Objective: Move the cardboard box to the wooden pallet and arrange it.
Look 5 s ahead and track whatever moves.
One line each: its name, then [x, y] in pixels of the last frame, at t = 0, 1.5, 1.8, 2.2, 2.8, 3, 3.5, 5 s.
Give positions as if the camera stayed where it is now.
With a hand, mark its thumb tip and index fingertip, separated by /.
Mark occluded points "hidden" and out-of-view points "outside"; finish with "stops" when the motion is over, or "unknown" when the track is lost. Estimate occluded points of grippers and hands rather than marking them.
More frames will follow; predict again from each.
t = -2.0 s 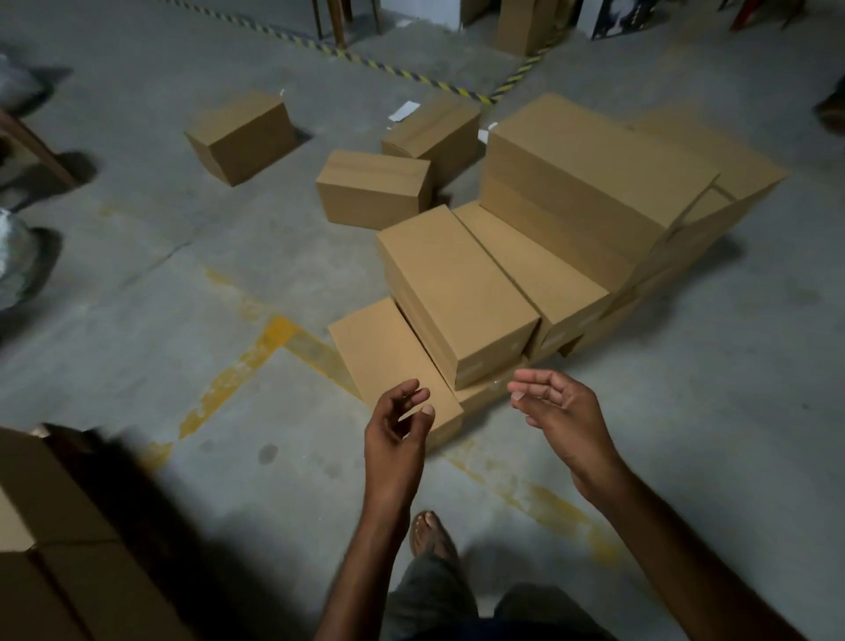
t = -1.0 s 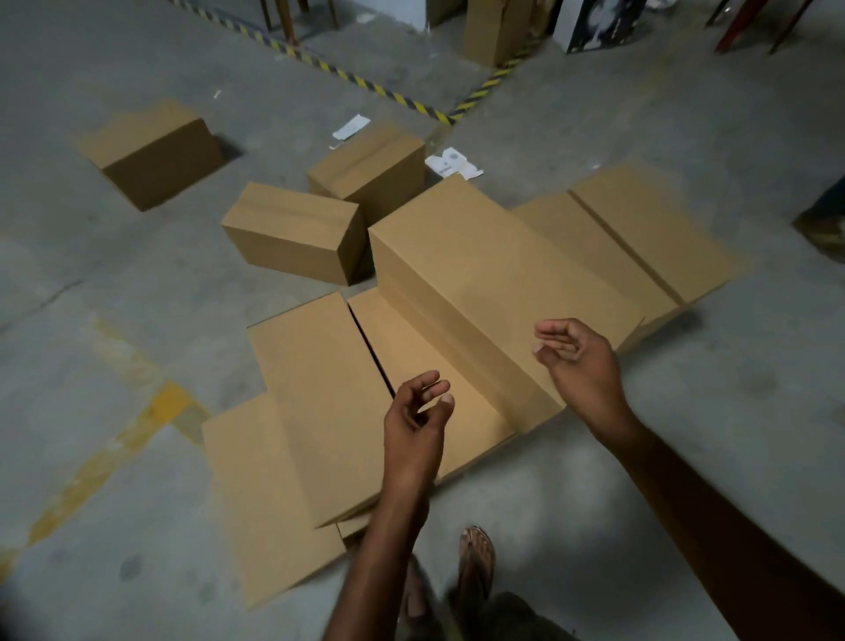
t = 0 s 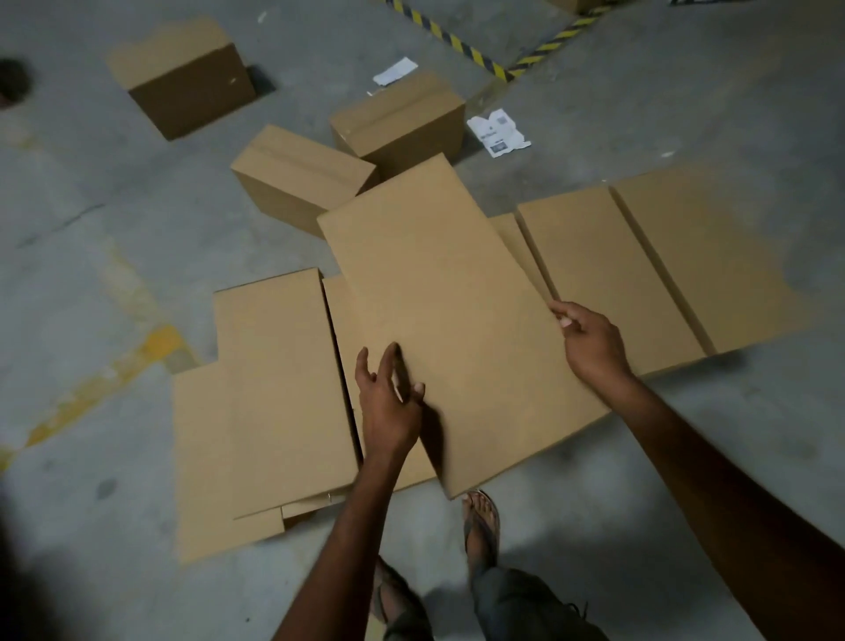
taped brown cardboard box: [456, 317] [343, 412] [239, 519] outside outside hidden hidden outside
left hand: [420, 388]/[395, 347] [158, 441]/[166, 418] outside outside unknown
right hand: [566, 322]/[548, 302] [315, 410]/[345, 323] [133, 620]/[172, 452] outside unknown

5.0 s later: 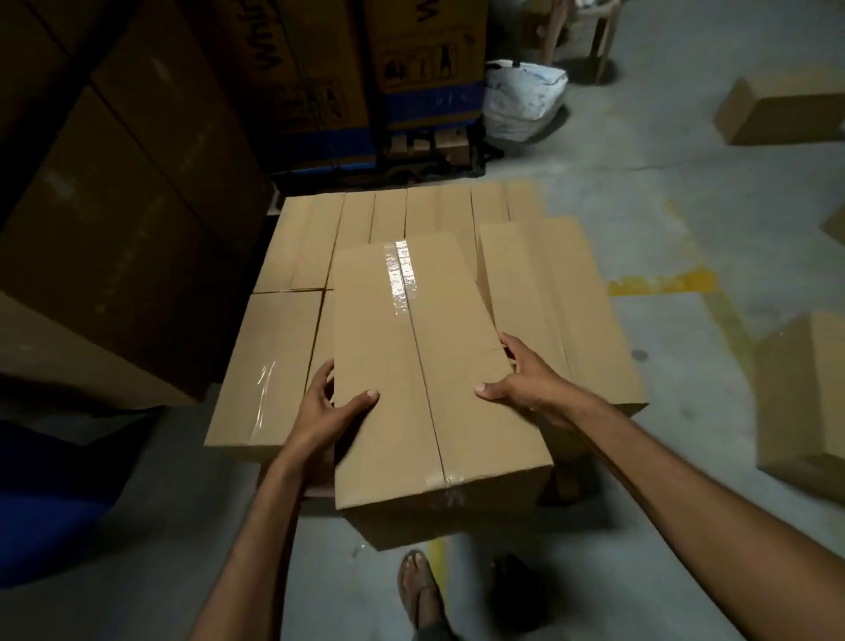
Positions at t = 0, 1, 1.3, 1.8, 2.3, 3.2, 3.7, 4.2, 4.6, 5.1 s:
taped brown cardboard box: [425, 377] [433, 321] [433, 321] [434, 323] [430, 321] [443, 325] [443, 331] [437, 350] stops
left hand: [379, 396]/[334, 358] [392, 348]/[379, 320] [392, 353]/[379, 325] [392, 356]/[377, 328] [458, 365]/[454, 333] [507, 421]/[507, 369] [502, 425]/[503, 372] [510, 438]/[510, 396] [612, 513]/[615, 472] outside
right hand: [480, 401]/[494, 345] [460, 354]/[490, 324] [468, 354]/[495, 319] [467, 358]/[496, 323] [513, 400]/[512, 357] [523, 419]/[517, 371] [538, 426]/[517, 377] [555, 460]/[550, 426] [693, 567]/[696, 524] outside

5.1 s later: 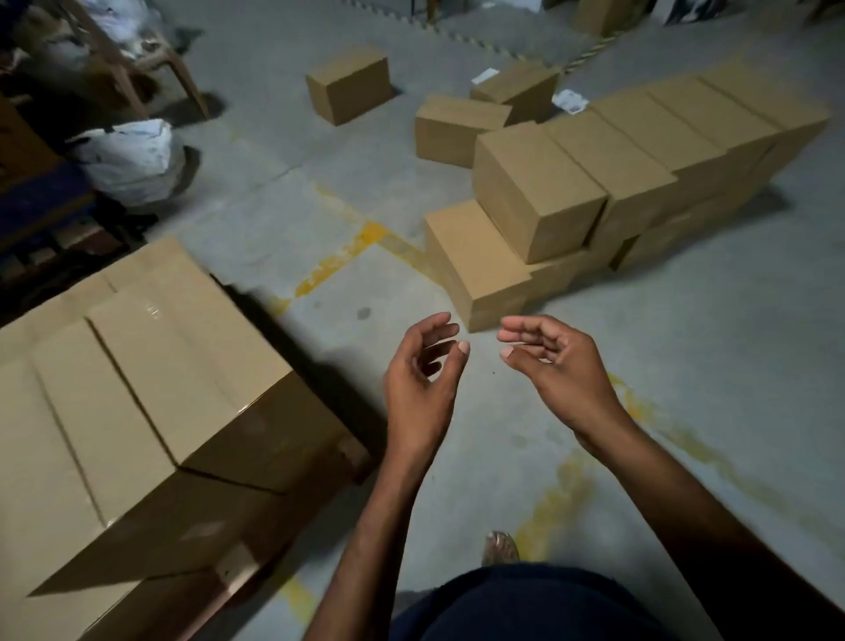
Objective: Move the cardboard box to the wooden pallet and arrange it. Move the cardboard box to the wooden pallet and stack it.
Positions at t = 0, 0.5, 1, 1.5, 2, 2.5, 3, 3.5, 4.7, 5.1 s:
taped brown cardboard box: [535, 189] [535, 189] [535, 189] [535, 189] [534, 180] [520, 179] [497, 181] [495, 195] [462, 138] [343, 100]
left hand: [470, 340]/[457, 315] [557, 218]/[555, 200] [566, 127]/[564, 118] [561, 153]/[559, 147] [544, 192]/[535, 183] [527, 198]/[520, 187] [527, 162]/[501, 170] [501, 166]/[480, 173] [517, 118]/[458, 112] [458, 146]/[378, 111]
right hand: [511, 347]/[512, 320] [618, 222]/[623, 202] [625, 140]/[628, 128] [602, 159]/[600, 157] [576, 192]/[579, 185] [578, 179]/[584, 174] [547, 181]/[542, 181] [536, 169]/[545, 178] [569, 111]/[546, 73] [518, 107]/[483, 30]

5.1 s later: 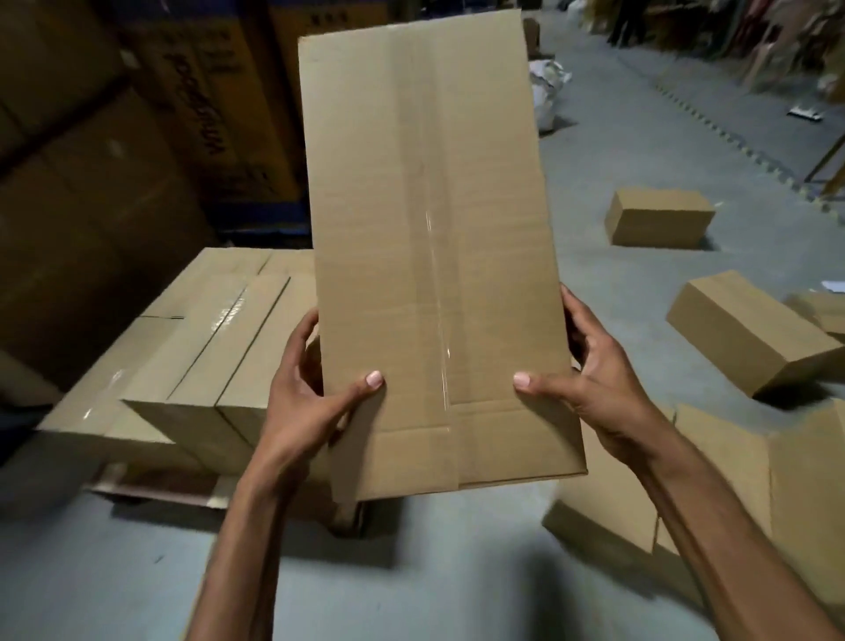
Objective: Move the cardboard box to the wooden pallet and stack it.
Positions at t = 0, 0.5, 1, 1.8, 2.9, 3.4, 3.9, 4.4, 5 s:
taped brown cardboard box: [436, 258] [92, 260] outside [8, 281] [116, 323] [126, 329] [130, 330] [131, 331] [109, 330]
left hand: [381, 380]/[328, 306] outside outside outside [57, 345]/[73, 327] [66, 356]/[79, 336] [68, 363]/[81, 342] [71, 357]/[74, 333] [108, 405]/[131, 371]
right hand: [515, 386]/[544, 286] [163, 347]/[180, 267] [32, 266]/[44, 224] [13, 277]/[34, 257] [114, 347]/[139, 332] [124, 361]/[157, 345] [122, 364]/[160, 346] [125, 368]/[144, 351] [126, 406]/[143, 367]

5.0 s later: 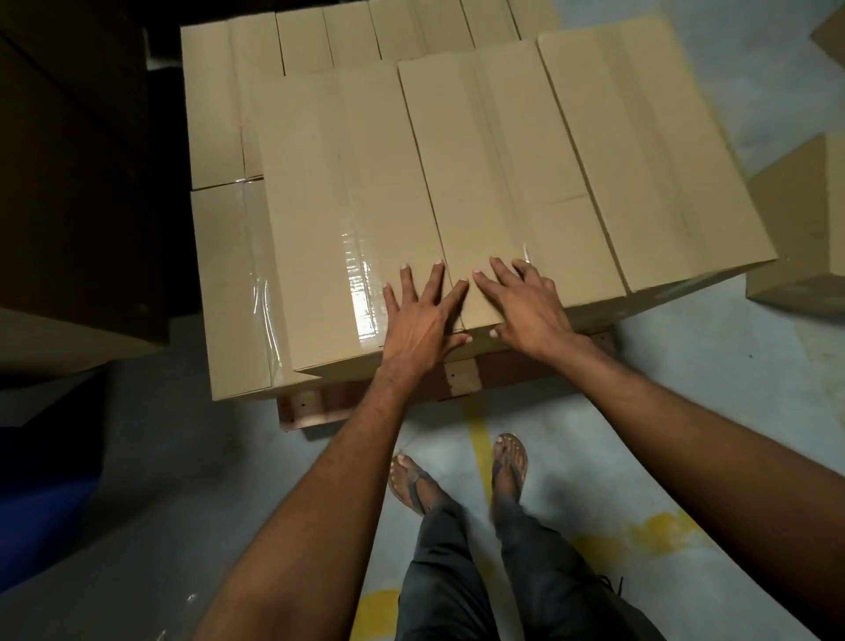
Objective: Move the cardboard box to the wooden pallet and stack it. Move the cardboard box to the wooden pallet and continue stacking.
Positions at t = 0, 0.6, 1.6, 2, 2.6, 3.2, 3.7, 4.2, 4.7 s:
taped brown cardboard box: [350, 218] [357, 216] [353, 243] [353, 243] hidden hidden hidden hidden hidden
left hand: [470, 339]/[459, 277] [466, 339]/[461, 279] [772, 424]/[765, 380] outside outside outside outside outside outside
right hand: [495, 331]/[480, 265] [528, 313]/[489, 263] [836, 440]/[839, 394] outside outside outside outside outside outside

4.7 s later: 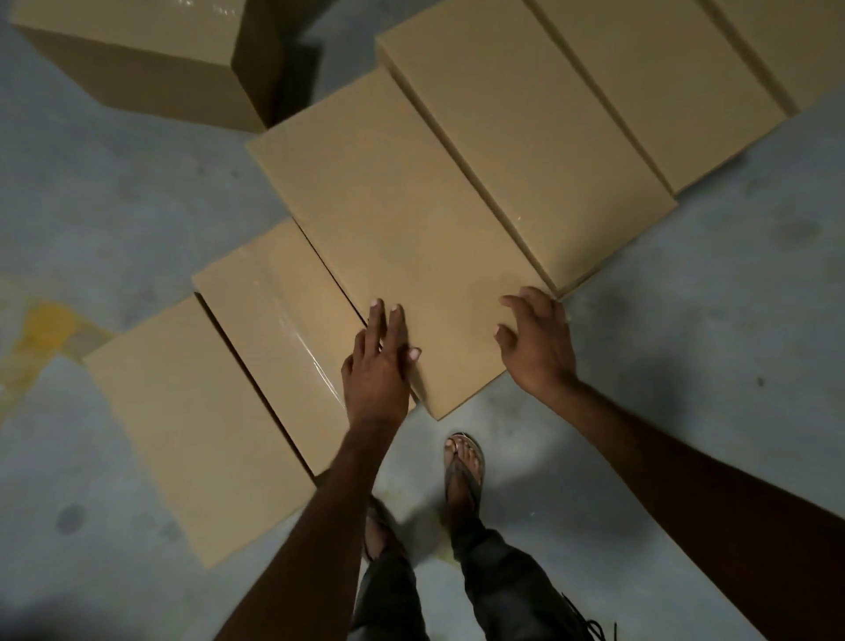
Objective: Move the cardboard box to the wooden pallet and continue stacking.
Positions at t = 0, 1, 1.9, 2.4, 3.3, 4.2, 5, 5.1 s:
taped brown cardboard box: [403, 238] [357, 260] [333, 356] [324, 341] [284, 316] outside hidden hidden
left hand: [412, 348]/[392, 306] [348, 362]/[314, 353] [78, 355]/[95, 348] [11, 258]/[42, 238] [144, 29]/[165, 131] unknown
right hand: [501, 332]/[505, 308] [429, 327]/[457, 270] [311, 257]/[326, 206] [302, 123]/[301, 152] [389, 333]/[368, 342] outside/[1, 288] unknown

